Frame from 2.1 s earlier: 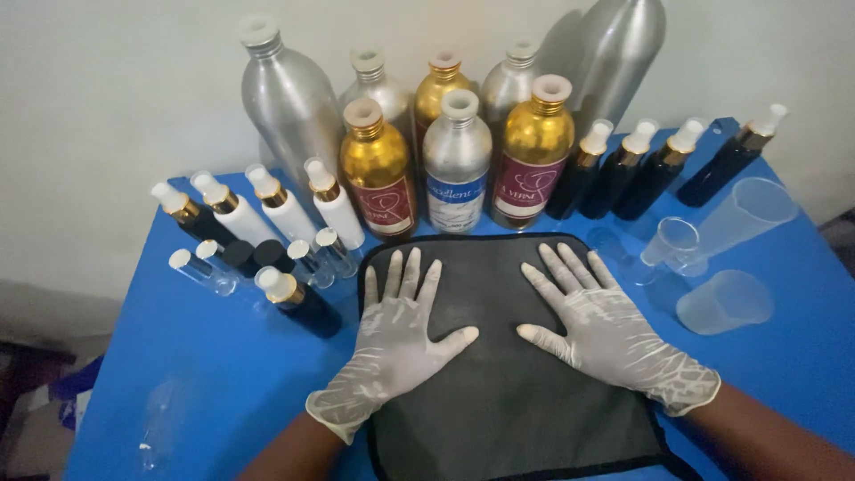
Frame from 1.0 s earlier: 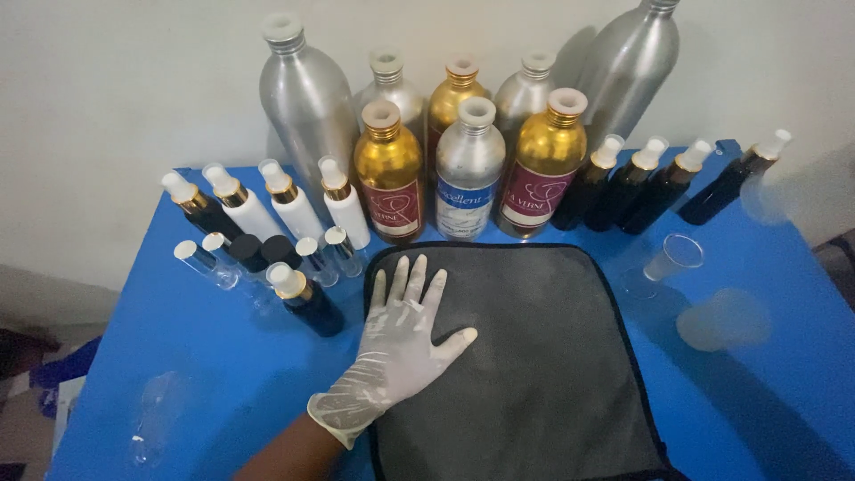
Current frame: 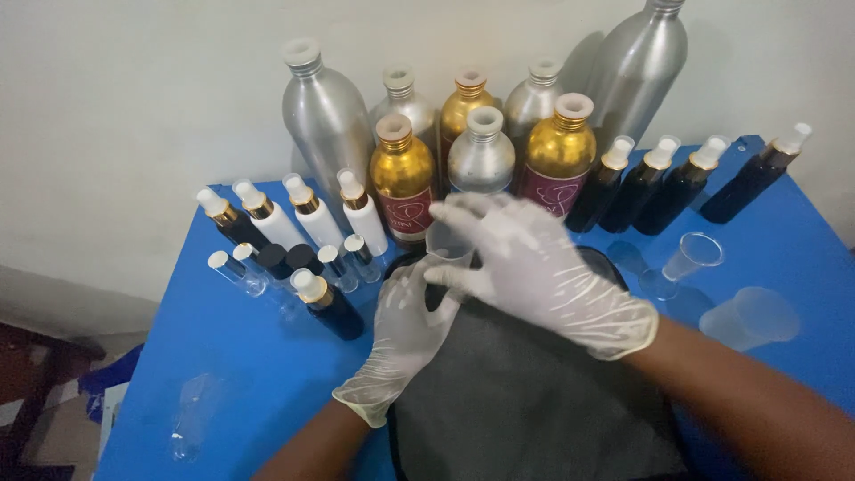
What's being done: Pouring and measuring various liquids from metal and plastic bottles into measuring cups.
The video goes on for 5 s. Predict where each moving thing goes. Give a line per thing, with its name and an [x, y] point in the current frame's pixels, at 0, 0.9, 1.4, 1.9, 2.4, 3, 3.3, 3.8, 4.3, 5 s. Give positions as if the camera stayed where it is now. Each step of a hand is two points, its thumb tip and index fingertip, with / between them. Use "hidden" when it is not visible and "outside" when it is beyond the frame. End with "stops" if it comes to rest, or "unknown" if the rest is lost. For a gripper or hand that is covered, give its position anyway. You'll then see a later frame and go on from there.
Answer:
tall clear conical measuring cup: [448, 251] [445, 250] [442, 247] [459, 237] stops
gold metal bottle with maroon label: [557, 160] [547, 175] [556, 184] [568, 253] [581, 253] [583, 246] [577, 246] [575, 248] [581, 248] [573, 250]
white and red bottle stopper: [574, 106] [567, 104] [586, 109] [599, 188] [601, 198] [594, 195] [606, 193] [604, 194] [607, 197] [594, 185]
left hand: [465, 288]/[441, 258] [459, 284]/[435, 267] [458, 286]/[426, 243] [461, 285]/[407, 227] [464, 296]/[420, 238] [605, 239]/[608, 171] [616, 220]/[613, 182] [630, 212]/[625, 154] [624, 215]/[646, 148] [639, 197]/[575, 176]
right hand: [439, 269]/[443, 201] [546, 120]/[565, 86] [559, 125]/[578, 94] [571, 208]/[585, 167] [562, 279]/[626, 164] [556, 296]/[576, 210] [553, 295]/[574, 213] stops

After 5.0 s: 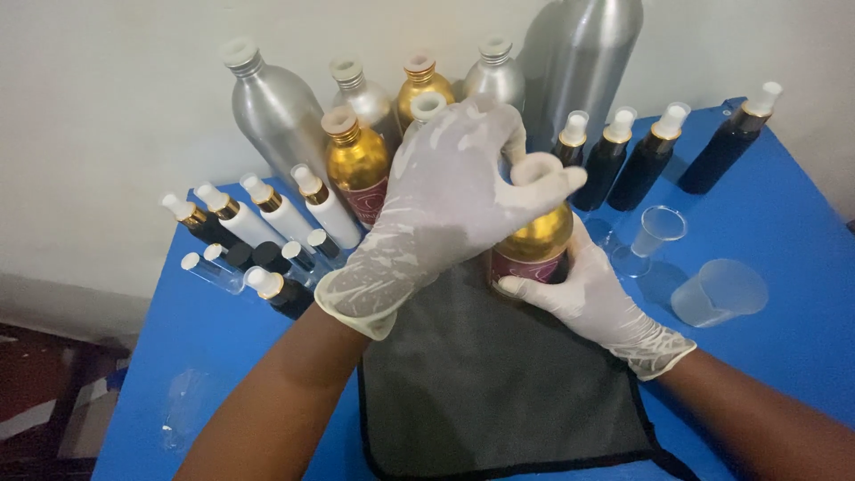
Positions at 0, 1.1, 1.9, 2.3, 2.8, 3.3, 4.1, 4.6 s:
tall clear conical measuring cup: [391, 233] [391, 233] [404, 243] stops
gold metal bottle with maroon label: [532, 237] [530, 236] [532, 235] [531, 210] [510, 194] [502, 206] [496, 203] [489, 201]
white and red bottle stopper: [536, 170] [507, 380] stops
left hand: [568, 180]/[509, 162] [481, 354]/[449, 323] [438, 266]/[401, 268] [434, 275]/[409, 250] [440, 287]/[410, 267] [440, 286]/[414, 277] stops
right hand: [508, 286]/[533, 202] [507, 287]/[533, 199] [502, 288]/[541, 201] [504, 268]/[549, 166] [490, 252]/[540, 154] [499, 255]/[529, 162] [513, 244]/[520, 159] [515, 238]/[513, 157]

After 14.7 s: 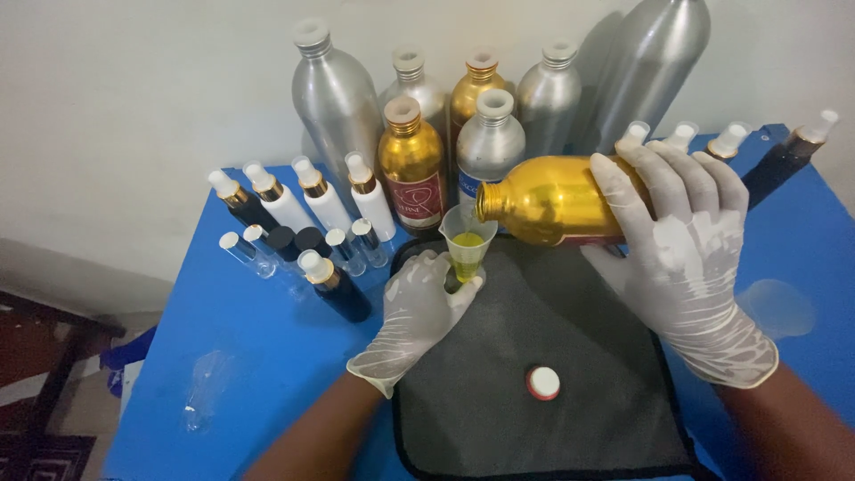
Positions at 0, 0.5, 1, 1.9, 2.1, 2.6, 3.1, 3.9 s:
gold metal bottle with maroon label: [561, 200] [561, 202] [559, 204] [590, 215] [584, 217] [587, 218] [577, 222] [577, 222]
white and red bottle stopper: [542, 383] [542, 383] [542, 383] [542, 383] [542, 383] [542, 383] [542, 383] [563, 322]
right hand: [583, 238]/[597, 162] [583, 237]/[598, 161] [581, 244]/[596, 164] [552, 259]/[597, 175] [551, 262]/[595, 179] [552, 267]/[588, 181] [572, 298]/[605, 234] [563, 342]/[544, 322]

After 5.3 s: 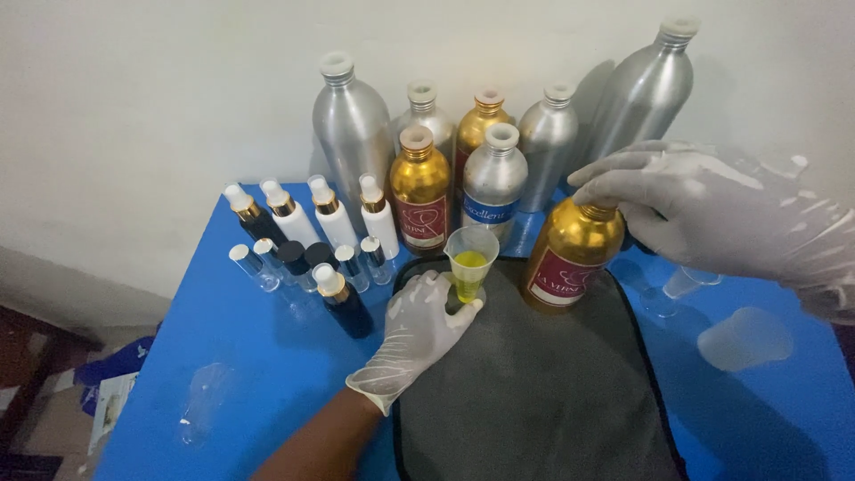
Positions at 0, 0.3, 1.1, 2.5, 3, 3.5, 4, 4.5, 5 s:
tall clear conical measuring cup: [470, 262] [471, 264] [469, 263] [469, 261] [469, 263] [470, 263] [473, 261] [502, 275] [583, 262]
gold metal bottle with maroon label: [573, 250] [573, 250] [574, 252] [570, 207] [558, 196] [561, 196] [576, 186] stops
white and red bottle stopper: [600, 195] [603, 196] [608, 192] [601, 142] [582, 131] [584, 130] [591, 133] stops
left hand: [478, 302]/[454, 287] [479, 301]/[455, 287] [479, 302]/[454, 287] [477, 303]/[453, 290] [478, 305]/[453, 293] [480, 304]/[453, 289] [482, 299]/[458, 283] [503, 315]/[482, 294] [496, 318]/[476, 280]
right hand: [614, 206]/[580, 188] [620, 211]/[595, 195] [599, 212]/[625, 187] [582, 160]/[599, 139] [567, 147]/[585, 124] [569, 146]/[583, 120] [473, 284]/[492, 193] [490, 304]/[506, 213] [569, 282]/[589, 211]

